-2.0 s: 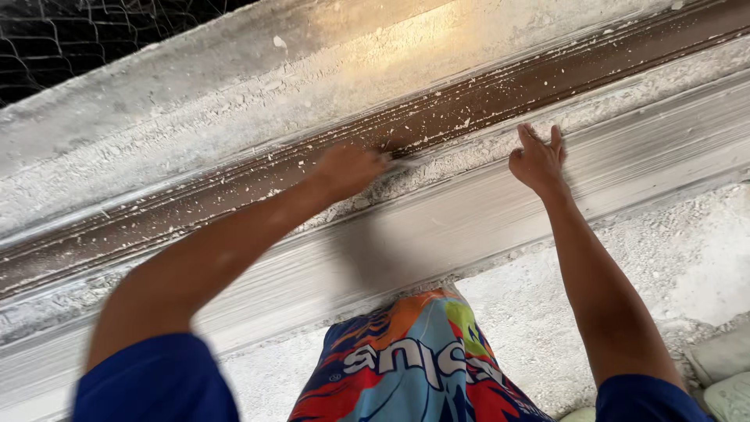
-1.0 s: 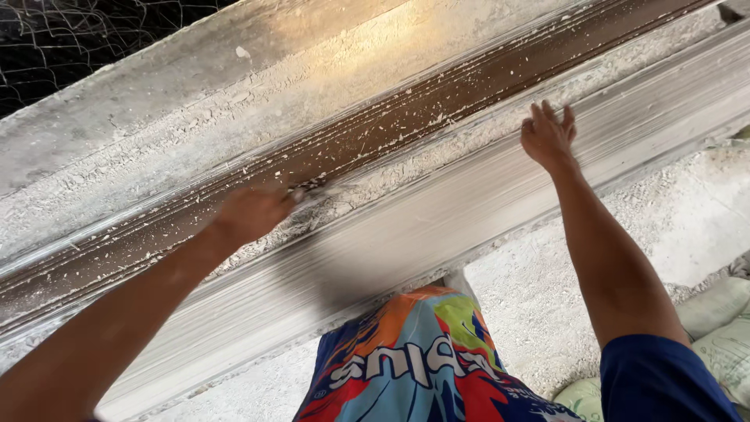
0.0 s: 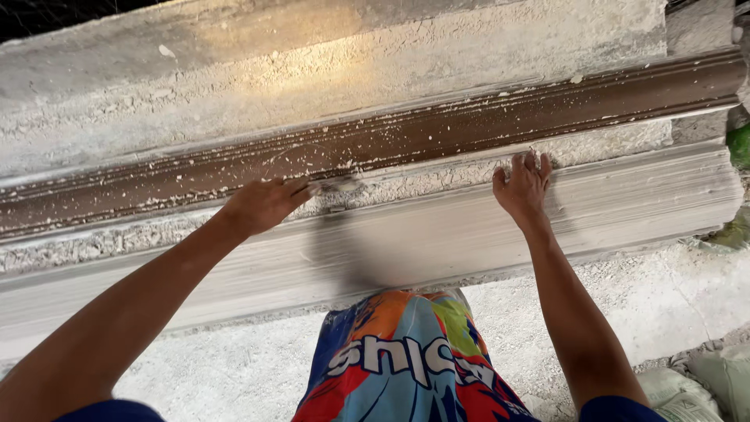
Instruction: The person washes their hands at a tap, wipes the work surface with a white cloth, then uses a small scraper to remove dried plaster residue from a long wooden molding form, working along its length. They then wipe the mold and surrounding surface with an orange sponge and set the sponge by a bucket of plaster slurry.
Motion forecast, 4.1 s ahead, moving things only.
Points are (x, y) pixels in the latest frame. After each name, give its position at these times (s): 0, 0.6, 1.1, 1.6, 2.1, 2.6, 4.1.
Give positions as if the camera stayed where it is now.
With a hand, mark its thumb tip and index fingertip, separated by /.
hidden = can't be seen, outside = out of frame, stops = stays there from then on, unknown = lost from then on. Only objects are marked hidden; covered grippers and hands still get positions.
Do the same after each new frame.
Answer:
small metal putty knife: (321, 186) (379, 182) (503, 157) (442, 169) (461, 160) (496, 157) (658, 144)
left hand: (287, 200)/(310, 186) (351, 193)/(367, 180) (479, 166)/(478, 165) (428, 175)/(415, 173) (441, 171)/(452, 157) (459, 169)/(485, 155) (656, 149)/(639, 166)
right hand: (497, 164)/(514, 151) (506, 173)/(517, 155) (520, 180)/(523, 153) (513, 175)/(509, 150) (621, 142)/(626, 121) (633, 136)/(628, 105) (718, 137)/(698, 107)

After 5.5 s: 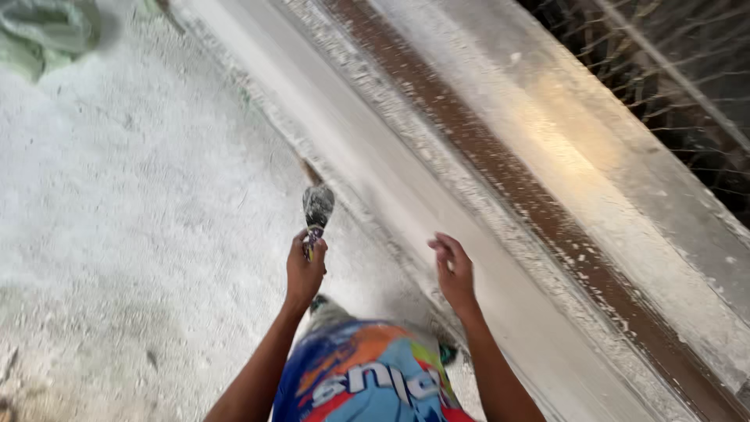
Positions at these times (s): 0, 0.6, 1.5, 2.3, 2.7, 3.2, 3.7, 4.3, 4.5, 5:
small metal putty knife: (315, 218) (215, 137) outside outside stops
long brown molding form: (551, 223) (551, 223) (551, 223) (405, 76) (424, 89) (410, 66) (428, 110) (485, 50) (480, 65) (483, 47)
left hand: (324, 241)/(316, 231) (223, 163)/(225, 161) outside outside outside outside outside outside outside outside
right hand: (438, 246)/(436, 233) (293, 133)/(289, 129) (324, 27)/(329, 34) (363, 62)/(360, 66) (389, 8)/(379, 32) (376, 14)/(373, 39) (536, 171)/(528, 190) (589, 84)/(592, 85) (580, 108)/(587, 126) (526, 60)/(548, 69)

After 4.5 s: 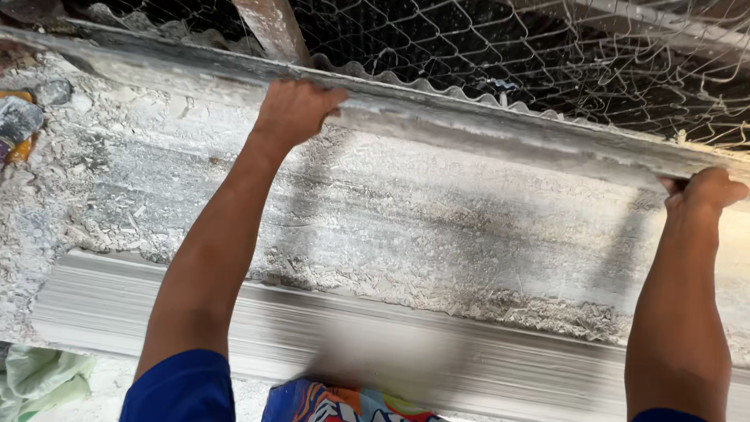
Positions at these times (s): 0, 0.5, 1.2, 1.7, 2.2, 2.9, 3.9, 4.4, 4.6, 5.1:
small metal putty knife: (12, 129) (12, 129) (12, 129) (12, 129) (12, 129) (68, 126) (61, 220) (118, 207) (93, 230) outside
long brown molding form: (539, 143) (528, 143) (312, 153) stops
orange plastic scraper: (12, 100) (12, 100) (12, 100) (40, 103) outside (260, 195) (322, 321) (283, 322) (208, 249) (95, 175)
left hand: (342, 109)/(339, 103) (351, 64)/(348, 32) (5, 117)/outside outside outside (77, 159)/(56, 143) (0, 229)/(50, 228) (85, 219)/(107, 207) (68, 236)/(91, 216) (83, 175)/(91, 171)
right hand: (729, 166)/(733, 169) (631, 145)/(657, 133) (325, 213)/(327, 201) (175, 237)/(180, 226) (123, 204)/(131, 181) (279, 221)/(288, 220) (320, 374)/(336, 375) (270, 379)/(287, 375) (216, 299)/(231, 292) (163, 171)/(192, 146)

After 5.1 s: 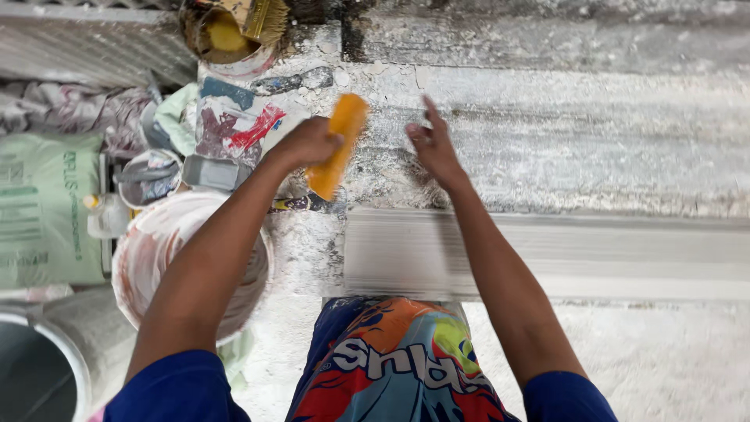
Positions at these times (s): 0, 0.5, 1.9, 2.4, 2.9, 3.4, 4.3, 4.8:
orange plastic scraper: (337, 147) (350, 112) (370, 103) (447, 108) (326, 139) (458, 123) (569, 150) (405, 113)
left hand: (337, 145)/(329, 145) (344, 126)/(334, 127) (363, 84)/(357, 69) (445, 83)/(436, 62) (342, 127)/(325, 102) (435, 135)/(434, 136) (586, 159)/(575, 160) (434, 80)/(410, 84)
right hand: (412, 129)/(425, 105) (552, 147)/(549, 136) (564, 154)/(590, 134) (569, 153)/(597, 130) (571, 152)/(593, 132) (619, 165)/(628, 149) (652, 198)/(652, 183) (707, 204)/(701, 192)

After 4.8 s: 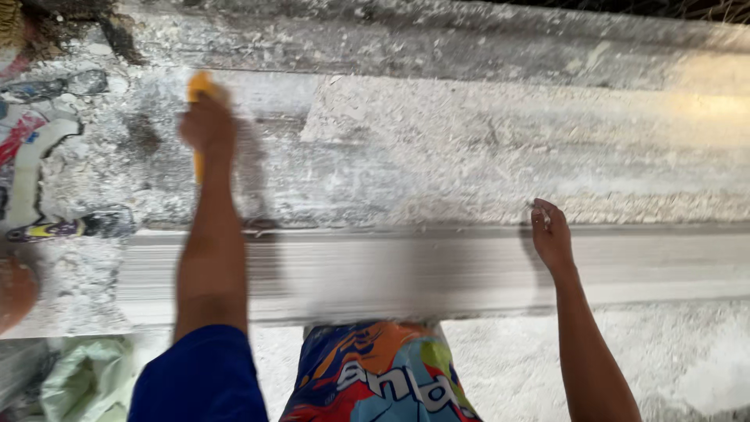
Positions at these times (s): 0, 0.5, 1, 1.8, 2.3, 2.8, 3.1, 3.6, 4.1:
orange plastic scraper: (204, 120) (426, 104) (514, 105) (544, 163) (608, 166) (564, 125) (634, 89) (628, 130) (535, 180)
left hand: (239, 83)/(216, 87) (423, 88)/(418, 82) (509, 122)/(497, 109) (546, 176)/(540, 177) (604, 166)/(602, 168) (583, 104)/(568, 104) (627, 100)/(613, 90) (630, 144)/(620, 127) (557, 185)/(553, 187)
right hand: (537, 208)/(536, 196) (563, 151)/(576, 135) (585, 149)/(587, 135) (649, 227)/(648, 213) (656, 211)/(651, 198) (686, 162)/(675, 149) (715, 153)/(714, 141) (725, 149)/(711, 139) outside/(749, 198)

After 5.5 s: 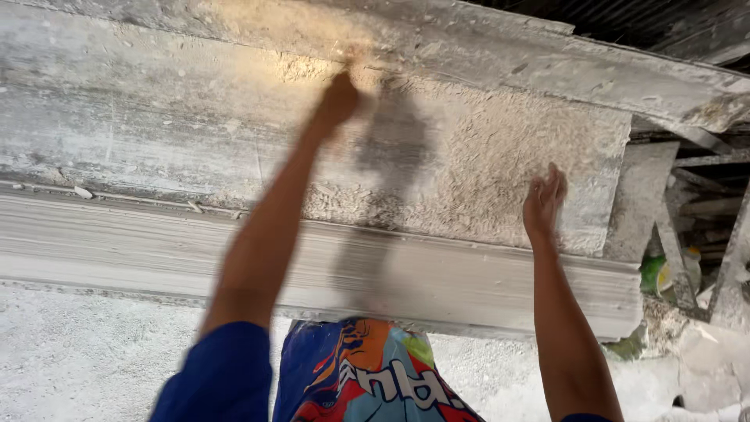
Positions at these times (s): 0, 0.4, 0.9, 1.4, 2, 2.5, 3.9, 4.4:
orange plastic scraper: (349, 73) (422, 124) (209, 124) (356, 139) (495, 190) (369, 164) (476, 129) (537, 128)
left hand: (354, 76)/(347, 49) (430, 106)/(425, 95) (229, 111)/(216, 109) (337, 138)/(337, 134) (510, 213)/(499, 210) (398, 143)/(389, 132) (512, 121)/(498, 115) (537, 141)/(526, 133)
right hand: (534, 170)/(549, 154) (502, 171)/(515, 150) (484, 186)/(498, 166) (527, 210)/(541, 194) (546, 232)/(556, 218) (606, 233)/(610, 218) (650, 191)/(637, 188) (622, 218)/(609, 211)

